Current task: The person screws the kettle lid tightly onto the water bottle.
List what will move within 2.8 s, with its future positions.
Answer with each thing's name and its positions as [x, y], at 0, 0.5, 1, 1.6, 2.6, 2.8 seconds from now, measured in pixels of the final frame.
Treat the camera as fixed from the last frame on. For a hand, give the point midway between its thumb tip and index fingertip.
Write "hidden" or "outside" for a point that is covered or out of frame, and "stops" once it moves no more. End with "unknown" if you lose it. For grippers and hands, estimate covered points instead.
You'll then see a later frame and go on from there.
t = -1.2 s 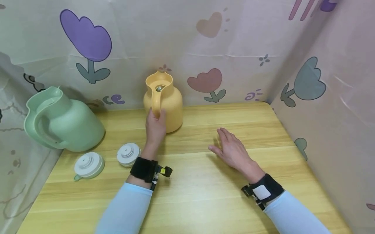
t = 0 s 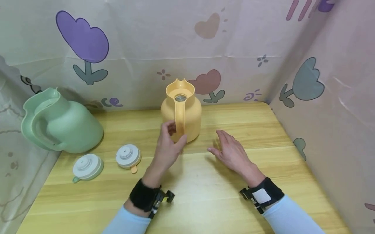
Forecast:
yellow and white lid: [128, 156] [130, 154] [152, 155] [196, 150] [211, 88] [198, 78]
left hand: [182, 129] [132, 145] [157, 154] [201, 151] [189, 127] [182, 127]

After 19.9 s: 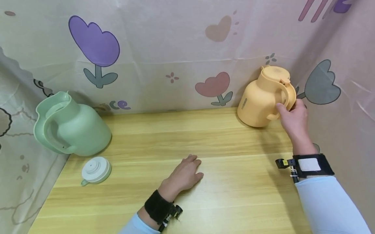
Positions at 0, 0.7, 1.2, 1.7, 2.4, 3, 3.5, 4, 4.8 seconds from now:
green thermos jug: [73, 126] [73, 126] [73, 126] [73, 126] [73, 126] [73, 126] [84, 126] [94, 126] [169, 127]
left hand: [203, 169] [203, 168] [197, 161] [174, 152] [96, 128] [35, 129] unknown
right hand: [289, 102] [287, 112] [240, 129] [219, 147] [210, 158] stops

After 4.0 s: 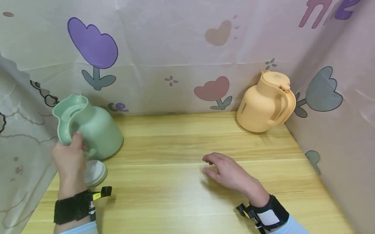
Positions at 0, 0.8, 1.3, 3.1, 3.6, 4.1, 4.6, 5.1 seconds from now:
green thermos jug: [90, 129] [166, 131] [182, 128] stops
green and white lid: [94, 173] [94, 173] [94, 173] [106, 169] [144, 164] [169, 179] [197, 166] [203, 159]
left hand: [77, 136] [169, 143] [187, 143] [111, 162] [146, 164] [173, 180] [198, 169] [201, 162]
right hand: [206, 167] [207, 165] [209, 164] [211, 163] [211, 163] [209, 164] [210, 160] [213, 157]

